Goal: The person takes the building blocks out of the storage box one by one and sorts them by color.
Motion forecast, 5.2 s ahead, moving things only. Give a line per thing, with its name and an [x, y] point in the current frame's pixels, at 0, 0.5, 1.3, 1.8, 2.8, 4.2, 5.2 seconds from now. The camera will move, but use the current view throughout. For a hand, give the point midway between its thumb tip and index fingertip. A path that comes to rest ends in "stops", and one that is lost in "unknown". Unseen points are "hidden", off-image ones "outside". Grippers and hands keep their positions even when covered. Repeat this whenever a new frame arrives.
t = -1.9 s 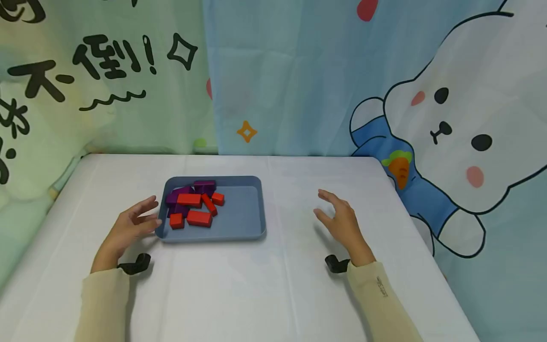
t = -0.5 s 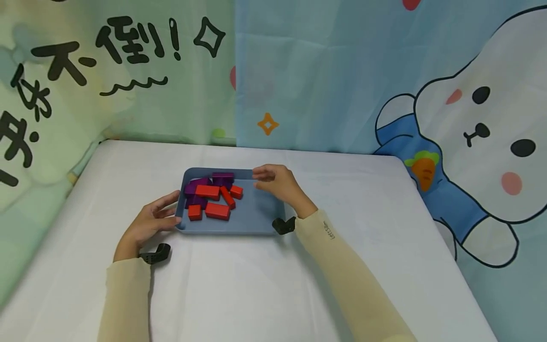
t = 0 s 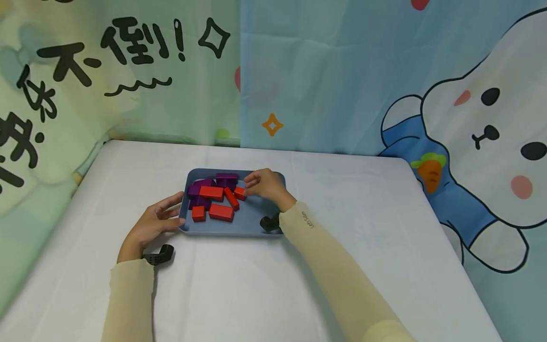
small red cube block: [240, 193] [248, 188] [295, 178] [305, 186] hidden [305, 185] [305, 185]
long thin red block: [231, 199] [231, 199] [231, 199] [231, 199] [231, 199] [231, 197] [280, 185]
right hand: [264, 186] [268, 186] [313, 177] [323, 184] [302, 173] [255, 198] [303, 185]

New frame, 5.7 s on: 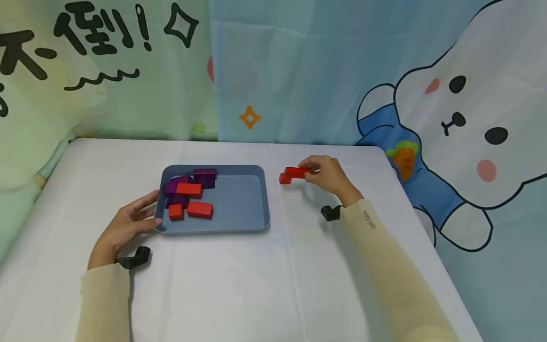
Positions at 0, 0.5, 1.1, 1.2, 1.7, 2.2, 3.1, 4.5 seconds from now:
thick red rectangular block: [200, 210] [200, 210] [200, 210] [200, 210] [200, 210] [200, 210] [209, 205] [328, 175]
right hand: [319, 171] [325, 176] [324, 174] [322, 172] [277, 181] [233, 198] [234, 202] [346, 173]

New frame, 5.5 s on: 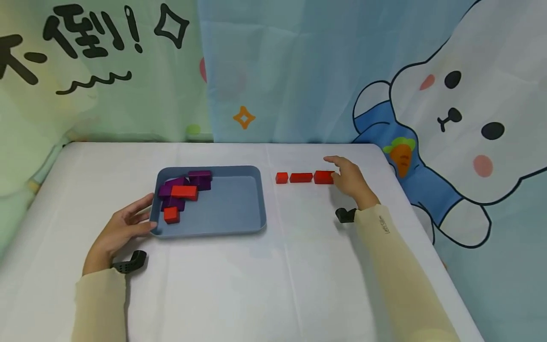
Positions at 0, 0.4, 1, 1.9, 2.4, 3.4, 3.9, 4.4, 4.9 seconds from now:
red arch block: [184, 192] [184, 192] [184, 192] [185, 190] [204, 180] [312, 170] [347, 168] [349, 176] [348, 177]
right hand: [341, 167] [299, 163] [235, 176] [217, 188] [234, 179] [335, 171] [367, 168] [368, 174] [362, 163]

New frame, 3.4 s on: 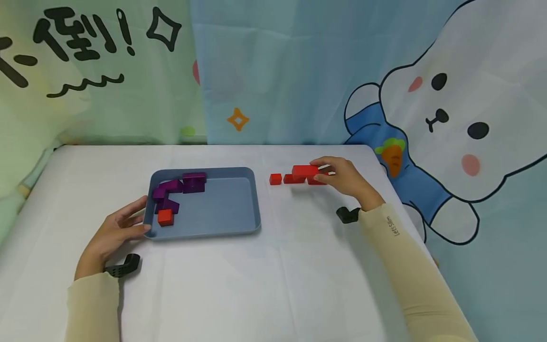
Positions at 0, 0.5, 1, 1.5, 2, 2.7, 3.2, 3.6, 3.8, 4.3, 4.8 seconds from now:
red arch block: [305, 171] [339, 169] [341, 176] stops
chunky red cube block: [166, 218] [166, 218] [166, 218] [166, 218] [166, 218] [166, 218] [163, 216] [180, 209] [200, 204] [272, 192] [340, 182]
right hand: [327, 172] [359, 168] [361, 175] [355, 164] [287, 172] [202, 206] [190, 212] [208, 206] [225, 201] [292, 190] [356, 181]

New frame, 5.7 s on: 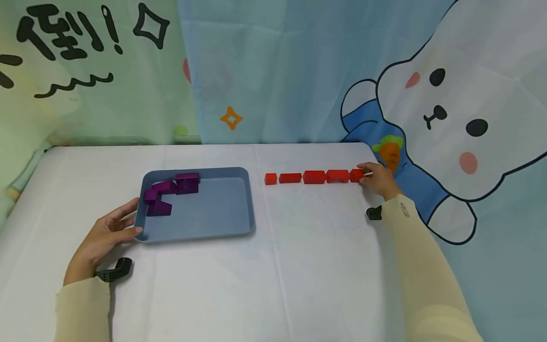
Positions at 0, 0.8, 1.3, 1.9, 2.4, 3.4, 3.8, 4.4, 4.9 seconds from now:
purple wedge block: [187, 186] [187, 186] [187, 186] [187, 186] [184, 189] [235, 179] [262, 184] [273, 194] [271, 195]
right hand: [372, 173] [307, 162] [240, 169] [216, 182] [212, 188] [257, 179] [283, 183] [294, 192] [290, 184]

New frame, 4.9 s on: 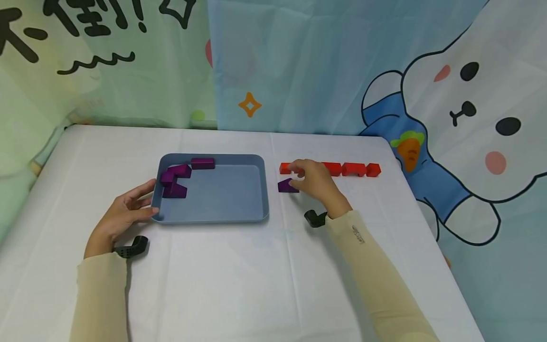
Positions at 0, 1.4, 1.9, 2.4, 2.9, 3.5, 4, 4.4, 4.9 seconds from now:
long purple block: [203, 163] [201, 163] [201, 166] [222, 170] [267, 178] [312, 182] stops
right hand: [306, 176] [233, 165] [231, 167] [251, 169] [294, 177] [334, 181] [336, 184] [326, 176] [270, 173]

